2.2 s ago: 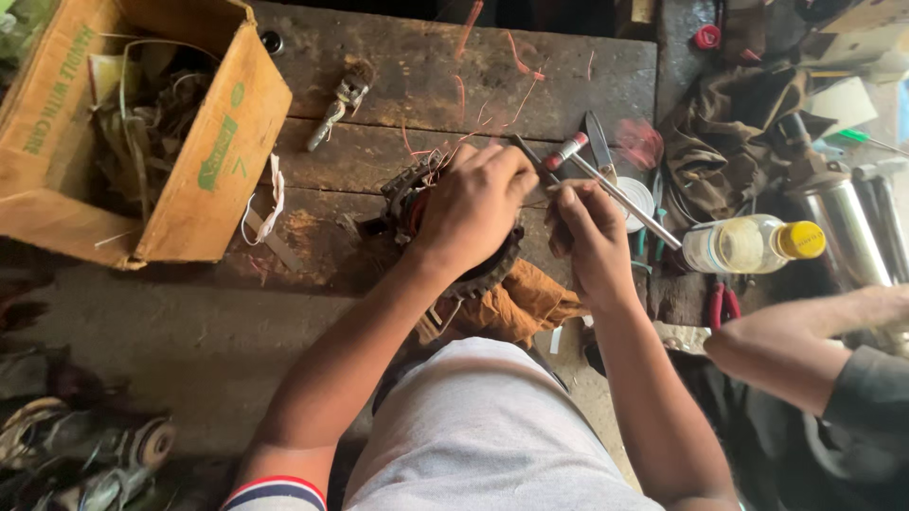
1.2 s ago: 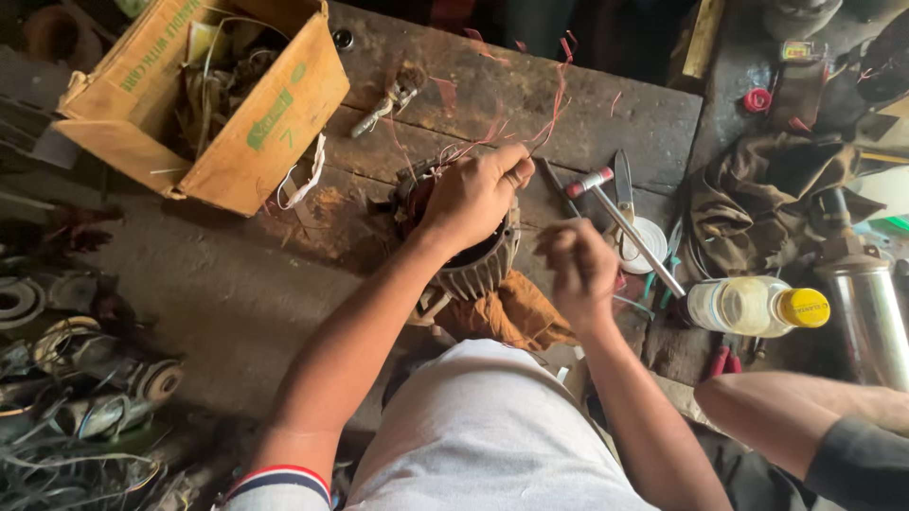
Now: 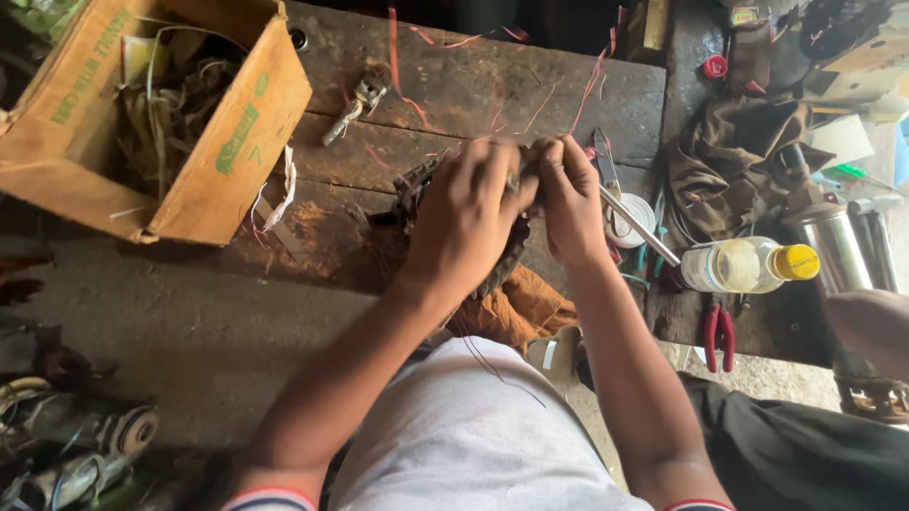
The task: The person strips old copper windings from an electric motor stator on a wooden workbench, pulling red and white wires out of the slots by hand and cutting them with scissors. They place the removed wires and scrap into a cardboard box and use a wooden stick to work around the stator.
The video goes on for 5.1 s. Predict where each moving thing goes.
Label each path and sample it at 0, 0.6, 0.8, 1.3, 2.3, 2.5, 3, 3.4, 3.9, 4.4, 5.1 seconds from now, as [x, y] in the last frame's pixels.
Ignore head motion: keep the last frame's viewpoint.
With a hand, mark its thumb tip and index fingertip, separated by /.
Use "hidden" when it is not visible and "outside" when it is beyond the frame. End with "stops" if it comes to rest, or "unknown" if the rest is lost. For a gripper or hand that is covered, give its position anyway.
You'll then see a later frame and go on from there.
copper lead wire: [585, 97] [512, 62] [455, 364] [455, 364] hidden hidden hidden hidden [493, 273] [503, 273] hidden
left hand: [535, 185]/[516, 155] [513, 228]/[496, 201] [522, 226]/[499, 193] [534, 199]/[515, 199] [434, 272]/[444, 252] [436, 261]/[444, 245] [428, 249]/[439, 233] [427, 232]/[436, 232] [481, 278]/[472, 265] [490, 279]/[481, 265] [234, 220]/[225, 216]
right hand: [550, 140]/[535, 151] [523, 107]/[511, 130] [556, 110]/[541, 136] [729, 304]/[744, 280] [484, 303]/[476, 282] [621, 352]/[622, 334] [560, 248]/[555, 240] [521, 202]/[506, 179] [517, 290]/[521, 282] [493, 293]/[508, 287] [640, 269]/[647, 267]

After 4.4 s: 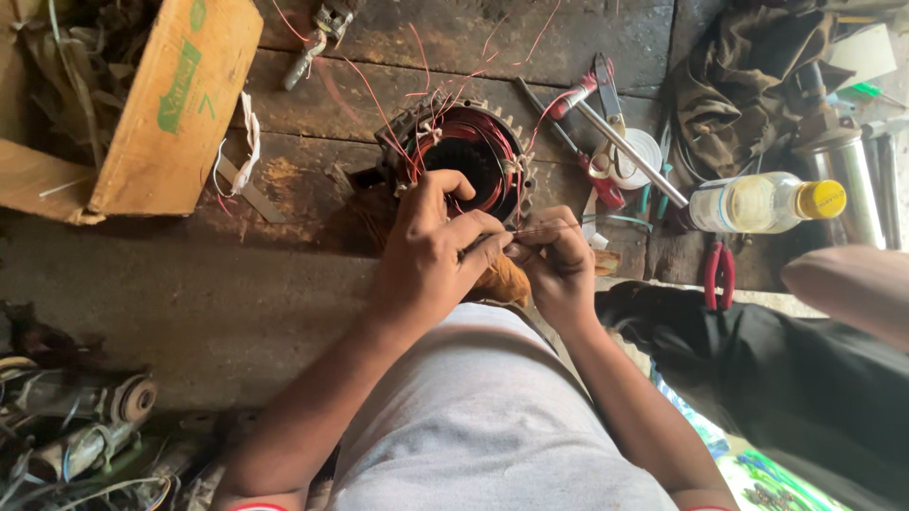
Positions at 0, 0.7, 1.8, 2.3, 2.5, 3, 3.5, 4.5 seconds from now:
long white insulating sleeve: hidden hidden [120, 197] [260, 227] [188, 230] [195, 177] [452, 226] [459, 323]
thin white insulating sleeve: hidden hidden hidden outside outside [192, 110] stops
left hand: [503, 241]/[493, 227] [199, 194]/[187, 189] [176, 333]/[162, 304] outside outside [214, 248]/[234, 234] [142, 162]/[137, 164] [354, 307]/[378, 256]
right hand: [504, 250]/[520, 243] [661, 212]/[669, 210] [417, 318]/[414, 280] [345, 273]/[330, 257] [296, 285]/[276, 267] [277, 281]/[267, 199] [508, 271]/[516, 246] [507, 338]/[504, 335]

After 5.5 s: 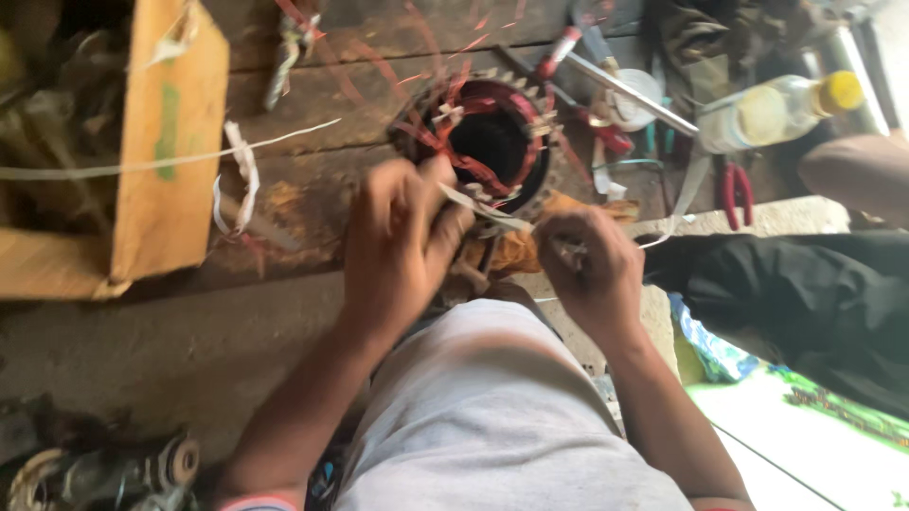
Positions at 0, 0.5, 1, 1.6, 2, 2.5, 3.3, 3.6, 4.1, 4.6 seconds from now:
metal scissors: [599, 60] [599, 60] [612, 65] [636, 142] [637, 225] [598, 238] [601, 188] [591, 189] stops
long white insulating sleeve: [596, 248] [679, 240] [898, 52] [843, 16] [594, 2] [663, 74] [638, 34] stops
left hand: [468, 213]/[460, 208] [571, 260]/[575, 240] [675, 206]/[677, 203] [663, 151]/[665, 157] [628, 96]/[629, 100] [589, 206]/[577, 202] [645, 249]/[632, 251] [778, 329]/[786, 314] [562, 273]/[562, 235] [342, 262]/[356, 257]
right hand: [543, 243]/[547, 231] [582, 282]/[595, 278] [606, 128]/[614, 100] [655, 130]/[646, 152] [637, 257]/[621, 252] [616, 272]/[610, 265] [625, 209]/[617, 195] [706, 300]/[678, 248] [766, 196]/[760, 184] [723, 239]/[717, 218]

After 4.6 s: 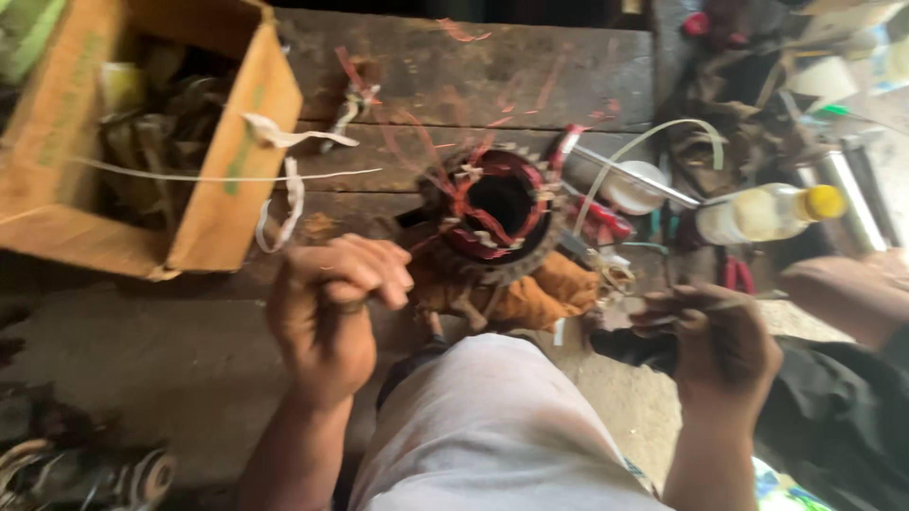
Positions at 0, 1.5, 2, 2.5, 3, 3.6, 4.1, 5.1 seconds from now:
short white insulating sleeve: hidden [552, 324] [558, 321] [563, 310] [536, 304] [513, 314] [572, 329] [557, 321]
left hand: [370, 272]/[380, 273] [478, 329]/[468, 310] [473, 333]/[465, 310] [471, 335]/[469, 316] [461, 325]/[463, 312] [482, 325]/[473, 289] [493, 323]/[479, 304] [522, 392]/[514, 373]
right hand: [687, 311]/[684, 293] [509, 327]/[519, 314] [512, 315]/[521, 298] [518, 325]/[523, 303] [520, 321]/[509, 295] [514, 325]/[514, 293] [515, 335]/[520, 316] [542, 325]/[525, 276]

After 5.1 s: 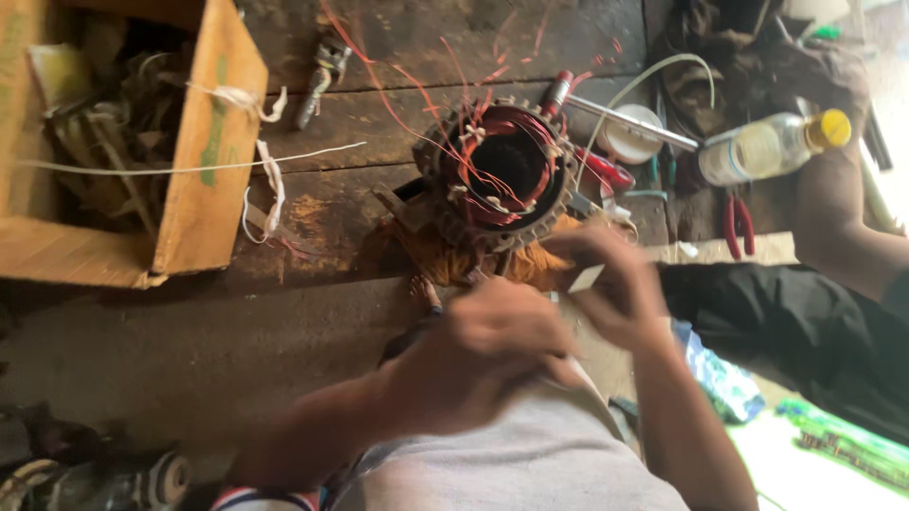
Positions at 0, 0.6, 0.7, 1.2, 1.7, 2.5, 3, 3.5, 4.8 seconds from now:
short white insulating sleeve: [585, 280] [532, 274] [522, 311] [709, 256] [758, 241] [837, 217] [857, 238] [833, 237] [705, 235]
copper lead wire: hidden hidden [473, 240] hidden hidden [670, 242] [725, 254] [722, 257] [588, 242]
left hand: [573, 360]/[563, 341] [503, 275]/[512, 247] [460, 208]/[486, 188] [521, 211]/[511, 201] [512, 226]/[522, 239] [618, 251]/[633, 241] [712, 272]/[729, 257] [705, 273]/[725, 262] [552, 238]/[545, 229]
right hand: [569, 286]/[547, 237] [488, 277]/[491, 247] [497, 277]/[500, 270] [688, 253]/[648, 255] outside [759, 231]/[783, 215] [768, 252]/[804, 227] [754, 252]/[789, 235] [617, 247]/[621, 237]

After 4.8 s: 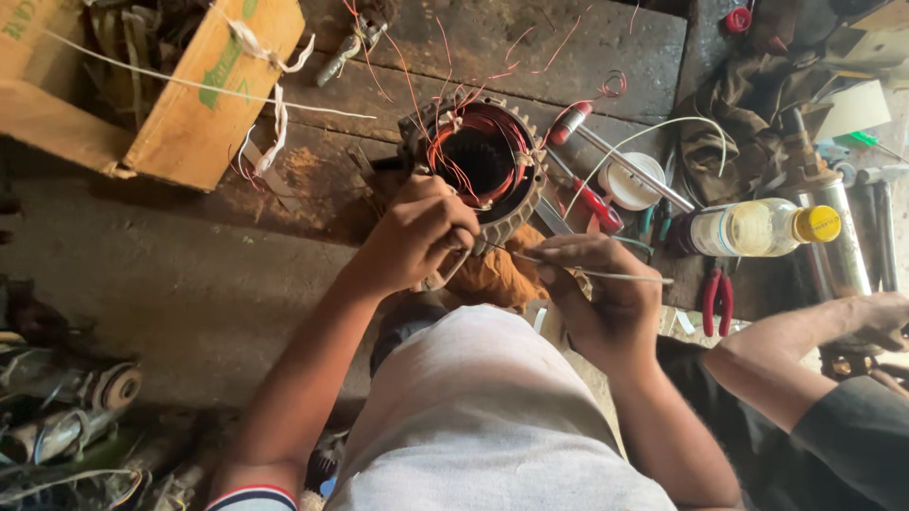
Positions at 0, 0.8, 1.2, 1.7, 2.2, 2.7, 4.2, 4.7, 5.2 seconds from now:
cardboard box of scraps: [142, 74] [142, 74] [142, 74] [174, 79] [206, 88] [207, 89] [183, 82] [162, 67] [108, 67]
short white insulating sleeve: [622, 277] [425, 222] [435, 223] stops
copper lead wire: [511, 253] [414, 296] [407, 297] [399, 297] stops
left hand: [485, 243]/[476, 230] [443, 251]/[427, 228] [351, 200]/[334, 181] [76, 139]/outside [106, 176]/[20, 123] [100, 162]/[7, 104] [83, 145]/outside [60, 93]/outside [202, 19]/outside
right hand: [538, 266]/[541, 255] [391, 394]/[413, 334] [486, 329]/[506, 293] [395, 247]/[387, 200] [205, 164]/[174, 139] [221, 173]/[204, 147] [332, 24]/[321, 14] outside [251, 11]/outside

